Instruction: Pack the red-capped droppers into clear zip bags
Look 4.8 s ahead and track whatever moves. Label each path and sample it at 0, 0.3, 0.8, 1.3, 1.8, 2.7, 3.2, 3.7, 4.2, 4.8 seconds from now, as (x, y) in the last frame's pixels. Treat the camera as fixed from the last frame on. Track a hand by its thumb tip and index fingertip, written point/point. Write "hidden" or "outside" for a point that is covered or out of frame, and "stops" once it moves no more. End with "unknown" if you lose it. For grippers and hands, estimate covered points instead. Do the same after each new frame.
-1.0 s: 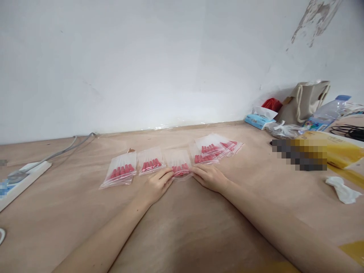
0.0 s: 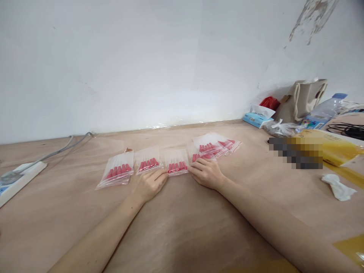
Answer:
clear zip bag of red-capped droppers: (176, 162) (179, 163) (178, 163) (176, 164) (161, 157) stops
clear zip bag of red-capped droppers: (118, 168) (118, 168) (118, 168) (118, 168) (118, 168) (119, 167) (151, 151) (178, 160) stops
left hand: (168, 175)/(170, 176) (173, 178)/(176, 179) (171, 178)/(174, 179) (168, 175)/(171, 178) (148, 168)/(149, 163) (124, 169)/(114, 171) (151, 152)/(149, 154) (173, 171)/(176, 172) (168, 173)/(173, 172) (169, 173)/(173, 173)
right hand: (191, 169)/(189, 170) (180, 176)/(180, 178) (187, 173)/(189, 175) (192, 171)/(193, 173) (192, 173)/(192, 174) (192, 172)/(192, 174) (193, 172)/(192, 173) (192, 169)/(190, 168) (190, 172)/(189, 171) (194, 168)/(191, 169)

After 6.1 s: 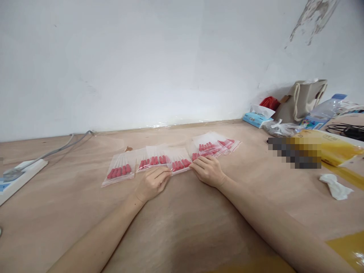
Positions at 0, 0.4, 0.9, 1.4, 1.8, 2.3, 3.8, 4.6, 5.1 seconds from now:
clear zip bag of red-capped droppers: (158, 155) (158, 155) (158, 155) (148, 156) (146, 155) (146, 155) (146, 155) hidden hidden
clear zip bag of red-capped droppers: (142, 160) (142, 160) (142, 160) (138, 158) (133, 156) stops
clear zip bag of red-capped droppers: (180, 160) (176, 154) (174, 155) (163, 155) hidden hidden hidden hidden hidden
clear zip bag of red-capped droppers: (119, 168) (119, 168) (123, 165) (114, 158) (158, 158) (177, 158) (179, 159) (161, 157) (158, 156)
left hand: (168, 175)/(172, 176) (169, 168)/(167, 158) (129, 161)/(114, 158) (122, 156)/(111, 148) (163, 159)/(159, 152) (176, 177)/(178, 169) (176, 172)/(175, 176) (149, 159)/(149, 165) (164, 167)/(169, 162)
right hand: (193, 165)/(192, 168) (189, 166)/(187, 161) (188, 169)/(182, 157) (163, 175)/(157, 161) (173, 169)/(174, 149) (190, 166)/(187, 166) (184, 168)/(184, 172) (211, 152)/(206, 146) (212, 148)/(205, 145)

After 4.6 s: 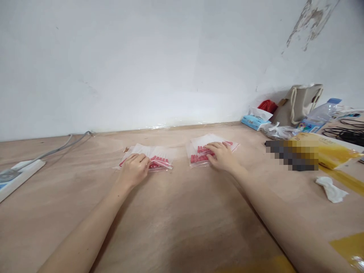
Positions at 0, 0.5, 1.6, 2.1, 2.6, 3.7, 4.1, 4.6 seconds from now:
clear zip bag of red-capped droppers: (131, 155) (130, 156) (115, 162) stops
clear zip bag of red-capped droppers: (159, 159) (157, 157) (141, 161) stops
clear zip bag of red-capped droppers: (198, 155) (197, 153) (174, 160) (175, 161) stops
left hand: (148, 160)/(148, 165) (163, 168)/(167, 163) (169, 172)/(171, 172) (168, 174)/(172, 172) (169, 175)/(173, 174) (169, 174)/(170, 174) (169, 175)/(171, 175) (169, 177)/(172, 177)
right hand: (209, 154)/(204, 147) (211, 150)/(204, 147) (194, 171)/(187, 166) (190, 166)/(185, 168) (183, 172)/(178, 170) (182, 176)/(184, 171) (178, 174)/(177, 174) (179, 173)/(177, 176)

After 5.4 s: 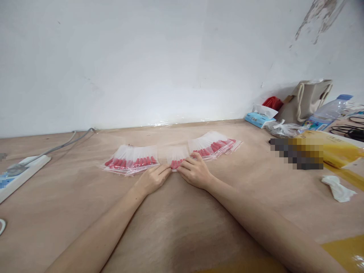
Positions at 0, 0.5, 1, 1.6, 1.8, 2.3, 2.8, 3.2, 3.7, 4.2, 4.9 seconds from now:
clear zip bag of red-capped droppers: (178, 159) (175, 158) (176, 157) (174, 158) (174, 158) (172, 158) (171, 158) (176, 156) (166, 151) (151, 154) (129, 159)
clear zip bag of red-capped droppers: (201, 148) (201, 148) (201, 148) (201, 148) (201, 148) (201, 148) (201, 148) (201, 148) (200, 149) (187, 154) (185, 155)
left hand: (169, 171)/(173, 171) (170, 170)/(172, 171) (175, 171)/(178, 170) (173, 169)/(177, 167) (175, 171)/(179, 170) (171, 169)/(175, 167) (174, 171)/(177, 170) (168, 168)/(173, 167) (158, 162)/(159, 164) unknown
right hand: (181, 168)/(180, 170) (186, 165)/(186, 167) (180, 168)/(180, 170) (182, 165)/(181, 166) (181, 168)/(180, 169) (188, 163)/(186, 165) (185, 168)/(183, 169) (191, 163)/(188, 166) (195, 163)/(193, 155) (186, 171)/(179, 165) (196, 161)/(189, 160)

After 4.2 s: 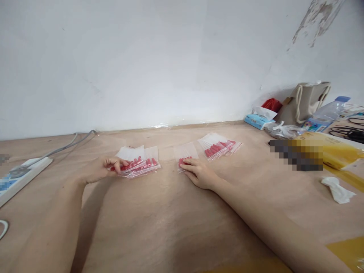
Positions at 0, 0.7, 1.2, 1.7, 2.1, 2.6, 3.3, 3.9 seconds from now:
clear zip bag of red-capped droppers: (152, 156) (130, 162) stops
clear zip bag of red-capped droppers: (187, 156) (185, 157) (184, 157) (179, 159) (179, 159) (182, 159) (181, 160) (170, 159)
right hand: (186, 172)/(179, 167) (196, 163)/(189, 162) (198, 164)/(192, 163) (197, 163)/(194, 167) (194, 165)/(193, 168) (182, 169)/(183, 172) (193, 164)/(198, 166) (202, 156)/(204, 150)

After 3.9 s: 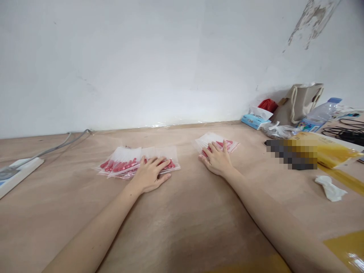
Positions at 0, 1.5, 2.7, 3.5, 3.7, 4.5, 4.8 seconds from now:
clear zip bag of red-capped droppers: (167, 159) (159, 159) (159, 159) (159, 159) (159, 159) hidden hidden
clear zip bag of red-capped droppers: (208, 146) (186, 159) (186, 160) (186, 160) (186, 160) (161, 159) (160, 159)
clear zip bag of red-capped droppers: hidden (214, 144) (214, 144) (214, 144) (214, 144) (213, 144) (199, 154)
left hand: (170, 174)/(172, 162) (178, 171)/(180, 169) (178, 171)/(180, 173) (178, 172)/(180, 174) (178, 173)/(180, 173) (156, 166)/(162, 163) (178, 172)/(180, 167)
right hand: (199, 156)/(202, 150) (200, 168)/(194, 166) (195, 169)/(193, 169) (201, 167)/(200, 170) (203, 166)/(202, 168) (217, 153)/(210, 150) (202, 164)/(196, 161)

